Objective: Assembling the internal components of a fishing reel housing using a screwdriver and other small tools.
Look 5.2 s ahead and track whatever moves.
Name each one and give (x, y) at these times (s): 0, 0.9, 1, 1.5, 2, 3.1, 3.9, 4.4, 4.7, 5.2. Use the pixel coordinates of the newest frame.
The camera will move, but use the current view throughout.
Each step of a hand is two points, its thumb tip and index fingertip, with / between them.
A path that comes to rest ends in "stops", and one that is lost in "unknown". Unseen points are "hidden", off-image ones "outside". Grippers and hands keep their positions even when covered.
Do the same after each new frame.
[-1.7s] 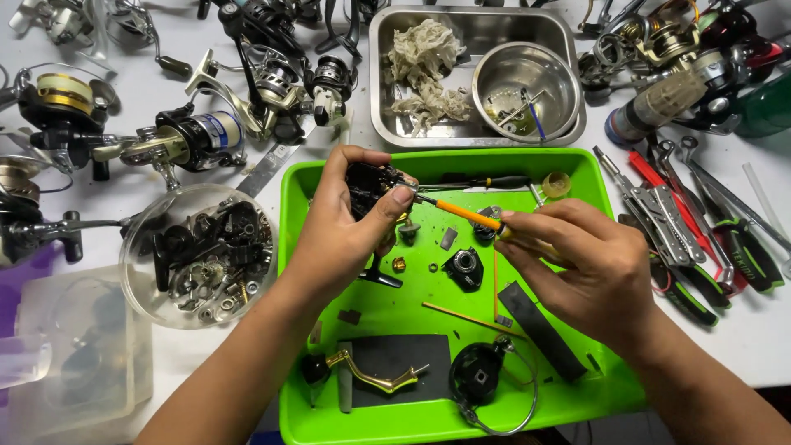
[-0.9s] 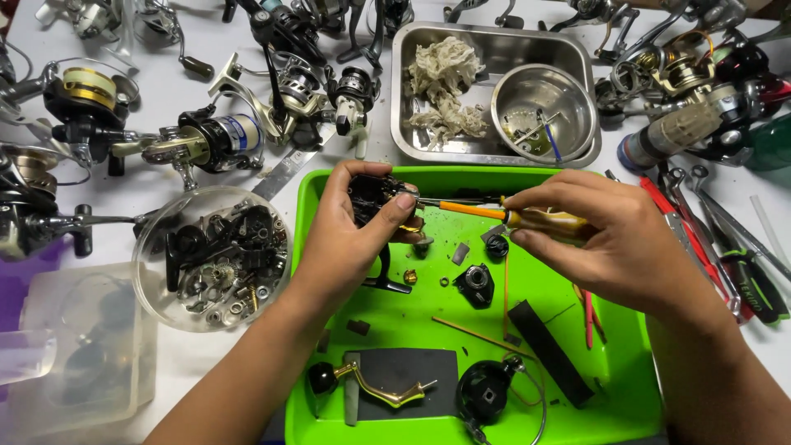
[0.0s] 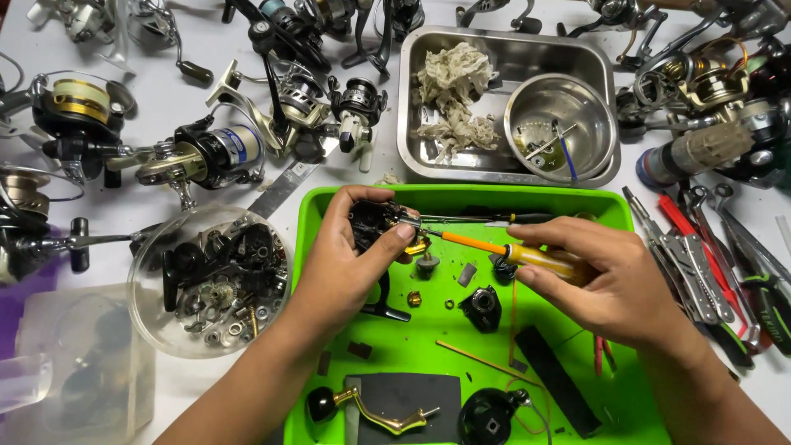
black fishing reel housing: (376, 224) (372, 221) (372, 221) (373, 224) (374, 224) (382, 233) (382, 233) (385, 236) stops
orange and yellow screwdriver: (514, 253) (509, 251) (509, 250) (512, 247) (517, 248) (522, 266) (531, 261) (524, 262) stops
left hand: (407, 227)/(391, 199) (403, 226)/(382, 195) (403, 227)/(382, 195) (405, 230)/(383, 199) (409, 232)/(387, 197) (422, 249)/(394, 205) (421, 249)/(398, 206) (425, 255)/(402, 211) (425, 255)/(404, 211) (430, 259)/(405, 215)
right hand: (518, 274)/(512, 235) (524, 265)/(521, 233) (528, 258)/(519, 237) (519, 264)/(523, 233) (529, 274)/(526, 227) (536, 286)/(522, 252) (538, 280)/(533, 254) (535, 279)/(528, 250) (533, 278)/(524, 248) (530, 284)/(523, 240)

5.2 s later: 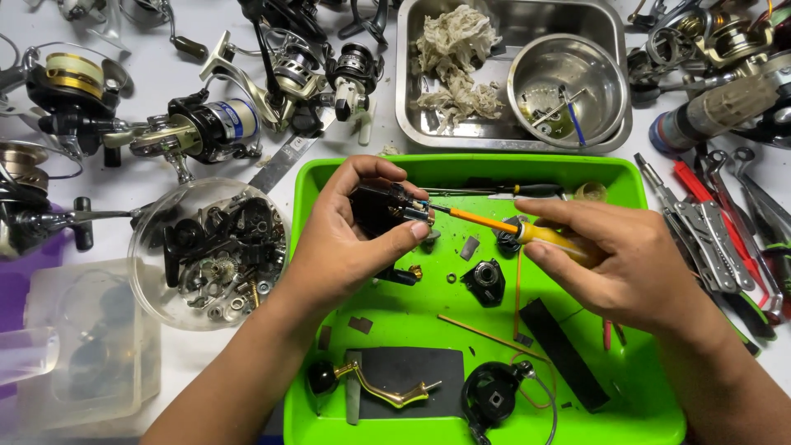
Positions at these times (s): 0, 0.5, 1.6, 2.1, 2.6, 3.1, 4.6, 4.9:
black fishing reel housing: (382, 208) (385, 213) (378, 205) (376, 205) (377, 206) (377, 205) (401, 229) (405, 232)
orange and yellow screwdriver: (524, 231) (530, 231) (521, 227) (519, 224) (520, 226) (520, 222) (520, 255) (530, 259)
left hand: (426, 226)/(400, 181) (431, 231)/(403, 187) (422, 221)/(397, 183) (420, 219)/(395, 182) (422, 220)/(397, 183) (420, 220)/(395, 183) (440, 253)/(426, 207) (442, 260)/(428, 215)
right hand: (532, 251)/(524, 206) (524, 248)/(528, 210) (535, 245)/(537, 188) (531, 249)/(538, 177) (541, 237)/(522, 195) (532, 249)/(522, 211) (537, 267)/(520, 249) (549, 267)/(529, 253)

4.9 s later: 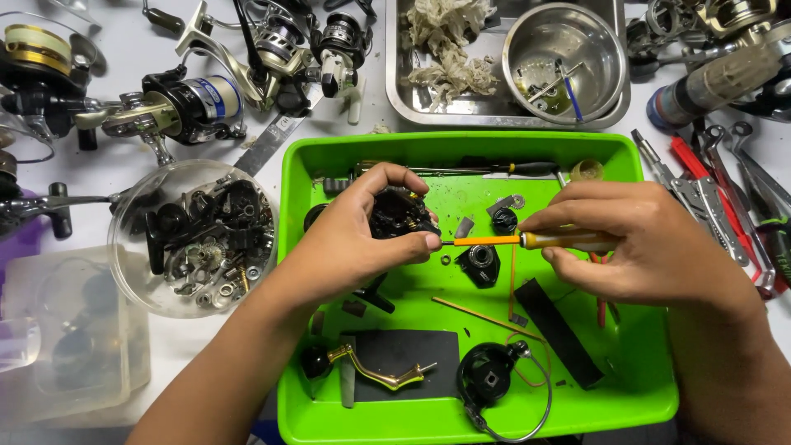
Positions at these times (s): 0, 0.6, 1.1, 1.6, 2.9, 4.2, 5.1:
black fishing reel housing: (398, 214) (386, 196) (375, 184) (366, 179) (290, 147) (349, 168) (358, 178)
orange and yellow screwdriver: (526, 240) (539, 218) (519, 222) (521, 217) (453, 197) (539, 181) (502, 220)
left hand: (436, 242)/(422, 197) (427, 213)/(406, 172) (412, 197)/(395, 158) (404, 188)/(382, 148) (311, 138)/(270, 112) (374, 171)/(348, 132) (387, 182)/(365, 141)
right hand: (547, 248)/(526, 233) (553, 229)/(540, 207) (532, 240)/(513, 210) (532, 232)/(518, 207) (434, 211)/(437, 202) (540, 216)/(526, 176) (501, 241)/(491, 212)

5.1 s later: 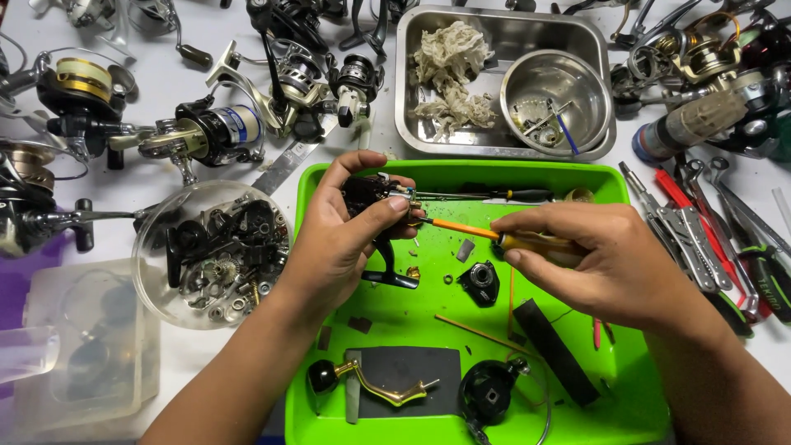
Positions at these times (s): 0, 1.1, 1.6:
left hand: (401, 202)/(380, 165) (413, 223)/(385, 176) (401, 206)/(376, 172)
right hand: (505, 258)/(496, 231) (512, 261)/(484, 276) (497, 267)/(493, 221)

